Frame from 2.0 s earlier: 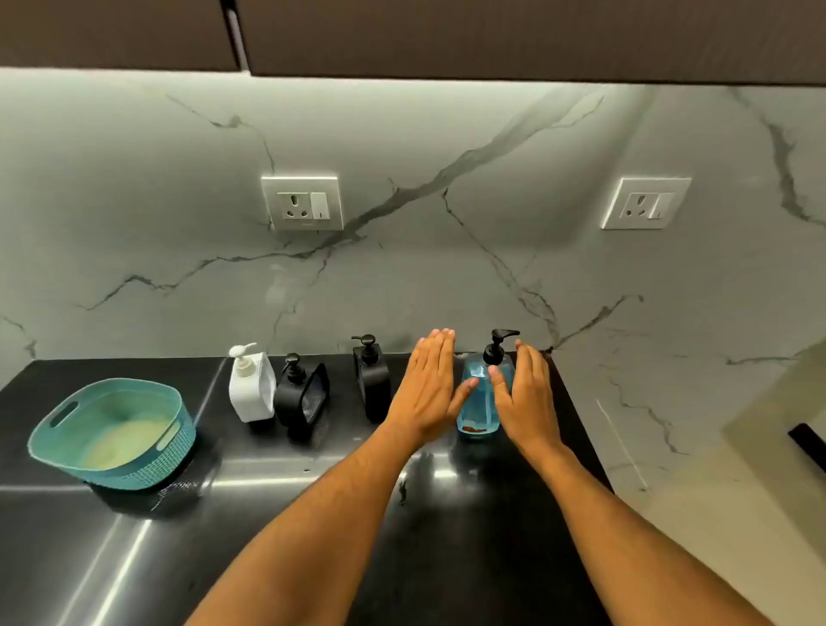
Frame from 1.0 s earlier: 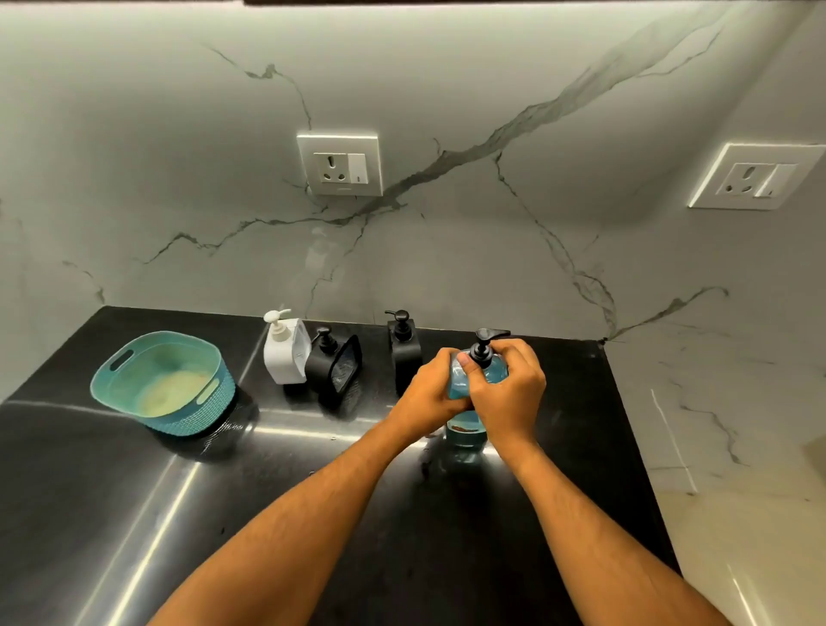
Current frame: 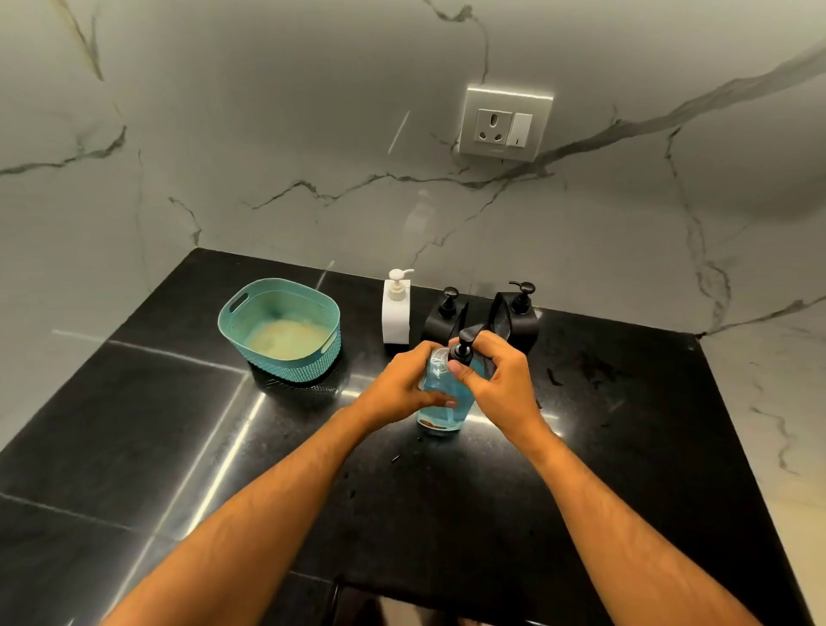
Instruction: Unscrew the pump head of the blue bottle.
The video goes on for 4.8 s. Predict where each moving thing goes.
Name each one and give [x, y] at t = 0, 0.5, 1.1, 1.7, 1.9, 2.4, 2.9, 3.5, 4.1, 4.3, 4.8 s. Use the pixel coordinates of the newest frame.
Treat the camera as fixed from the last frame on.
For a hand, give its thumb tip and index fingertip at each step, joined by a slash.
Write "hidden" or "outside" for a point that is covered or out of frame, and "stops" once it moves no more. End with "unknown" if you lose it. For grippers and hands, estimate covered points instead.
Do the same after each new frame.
black pump head with tube: [463, 346] [465, 341] [469, 340] [468, 342] [469, 341] [492, 310] [520, 285] [559, 282] [665, 313] [647, 356] [587, 449]
right hand: [449, 364]/[456, 344] [463, 364]/[468, 333] [458, 356]/[472, 322] [446, 363]/[477, 299] [452, 361]/[477, 298] [478, 337]/[485, 276] [500, 310]/[520, 242] [529, 298]/[571, 237] [627, 317]/[716, 275] [612, 354]/[681, 327] [569, 444]/[594, 441]

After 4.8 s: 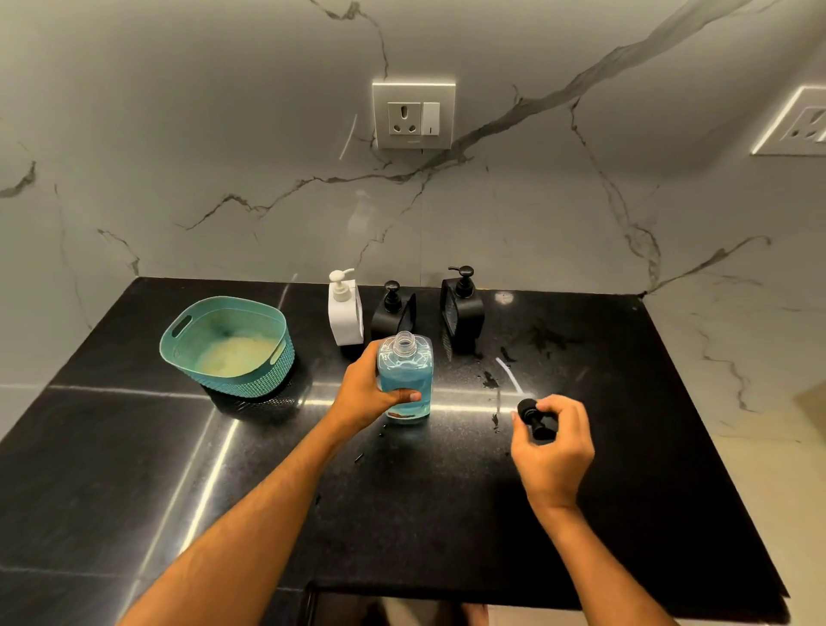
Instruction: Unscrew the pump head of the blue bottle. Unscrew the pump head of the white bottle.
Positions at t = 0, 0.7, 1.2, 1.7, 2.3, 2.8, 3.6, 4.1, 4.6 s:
clear bottle of blue liquid: [407, 377] [406, 376] [406, 375] [413, 377] [449, 372] stops
black pump head with tube: [534, 417] [508, 450] [507, 450] [509, 450] [521, 450] stops
left hand: [418, 396]/[399, 345] [417, 401]/[401, 347] [414, 399]/[398, 350] [422, 398]/[407, 347] [456, 393]/[443, 345] [461, 394]/[446, 343] [415, 404]/[387, 356] [352, 380]/[315, 347] [350, 341]/[315, 311]
right hand: [518, 415]/[538, 408] [491, 452]/[513, 445] [490, 450]/[512, 446] [493, 450]/[514, 448] [505, 448]/[527, 445] [504, 448]/[526, 444] [492, 441]/[519, 417] [364, 412]/[374, 382] [329, 322]/[352, 300]

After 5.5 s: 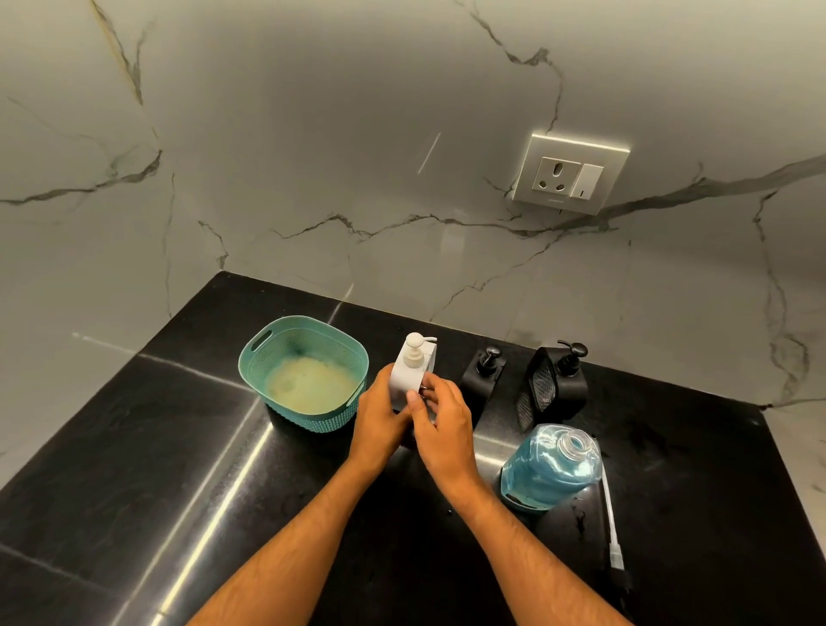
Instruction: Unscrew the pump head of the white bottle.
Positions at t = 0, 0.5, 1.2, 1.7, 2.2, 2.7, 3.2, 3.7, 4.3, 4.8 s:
white dispenser bottle: [412, 378] [409, 455] [411, 493] [413, 485] [420, 497] [415, 490] [417, 488] [415, 487] [426, 481] [429, 483]
white pump head with tube: [414, 348] [426, 428] [425, 466] [424, 459] [429, 482] [427, 477] [427, 468] [427, 474] [458, 453] [483, 473]
left hand: [422, 396]/[412, 368] [423, 491]/[410, 444] [428, 538]/[413, 487] [433, 521]/[415, 481] [426, 533]/[422, 488] [419, 526]/[417, 477] [416, 524]/[418, 481] [421, 524]/[417, 469] [436, 524]/[419, 475] [469, 539]/[423, 475]
right hand: [412, 392]/[420, 373] [400, 441]/[427, 425] [409, 486]/[421, 466] [399, 468]/[425, 458] [443, 494]/[414, 482] [422, 506]/[410, 449] [409, 483]/[429, 460] [428, 493]/[416, 468] [453, 469]/[437, 444] [469, 479]/[472, 457]

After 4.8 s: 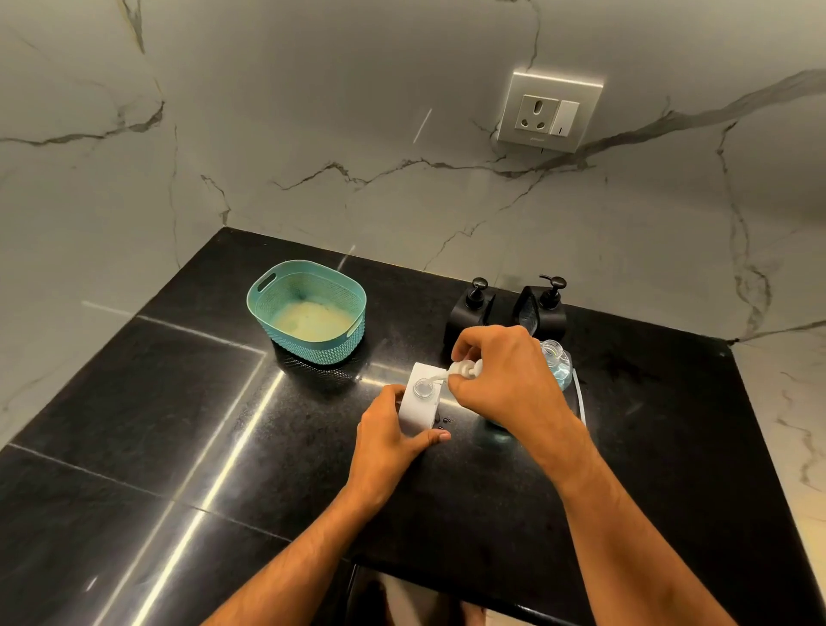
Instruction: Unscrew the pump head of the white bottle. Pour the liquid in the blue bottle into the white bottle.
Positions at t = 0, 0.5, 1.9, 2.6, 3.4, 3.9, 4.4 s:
clear bottle of blue liquid: [555, 368] [555, 368] [555, 368] [555, 368] [564, 367] [588, 340] [608, 324]
white dispenser bottle: [421, 399] [421, 401] [425, 401] [453, 383] [467, 373] [478, 363] [497, 350]
white pump head with tube: [465, 369] [494, 404] [478, 468] [485, 469] stops
left hand: [455, 434]/[415, 388] [449, 451]/[408, 375] [436, 451]/[420, 367] [469, 430]/[448, 347] [487, 416]/[459, 336] [502, 408]/[471, 329] [523, 391]/[490, 312]
right hand: [453, 376]/[456, 359] [478, 414]/[493, 396] [456, 474]/[478, 438] [535, 405]/[584, 355] [509, 393]/[541, 351] [530, 368]/[565, 337] [551, 354]/[594, 317]

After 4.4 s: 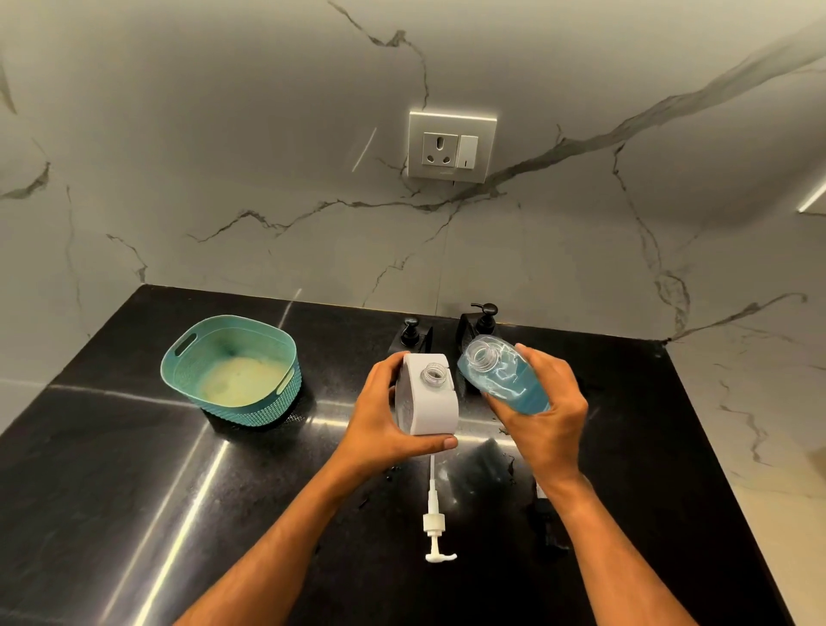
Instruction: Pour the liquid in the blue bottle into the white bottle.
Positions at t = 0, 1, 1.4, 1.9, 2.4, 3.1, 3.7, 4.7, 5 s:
clear bottle of blue liquid: [506, 377] [506, 377] [521, 374] [528, 371] [533, 367] stops
right hand: [485, 390]/[521, 347] [491, 394]/[523, 346] [500, 392]/[527, 339] [506, 388]/[530, 338] [510, 384]/[530, 333] [512, 379]/[531, 332] stops

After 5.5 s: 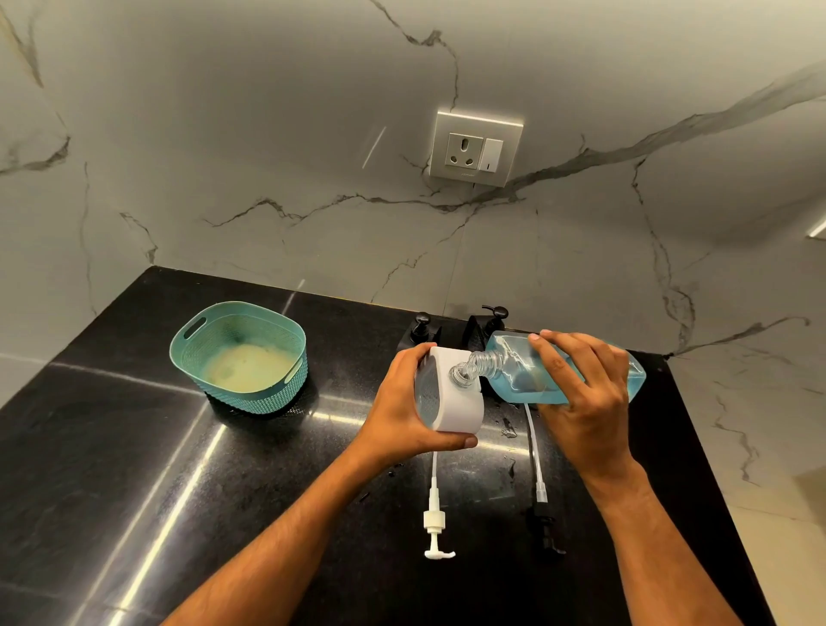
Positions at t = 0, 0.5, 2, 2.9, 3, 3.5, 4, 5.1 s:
clear bottle of blue liquid: [555, 369] [557, 369] [560, 368] [561, 367] [560, 367] [551, 372] [525, 374] [571, 368]
white dispenser bottle: [450, 391] [452, 390] [454, 390] [453, 391] [454, 391] [454, 390] [454, 385] [478, 398]
left hand: [475, 438]/[437, 345] [477, 439]/[439, 345] [476, 438]/[442, 345] [476, 439]/[440, 346] [476, 438]/[440, 345] [478, 437]/[440, 345] [478, 432]/[438, 338] [502, 442]/[470, 353]
right hand: [526, 379]/[546, 336] [528, 379]/[547, 336] [530, 378]/[550, 334] [531, 378]/[550, 334] [530, 379]/[550, 335] [528, 386]/[548, 339] [512, 393]/[541, 345] [558, 372]/[584, 331]

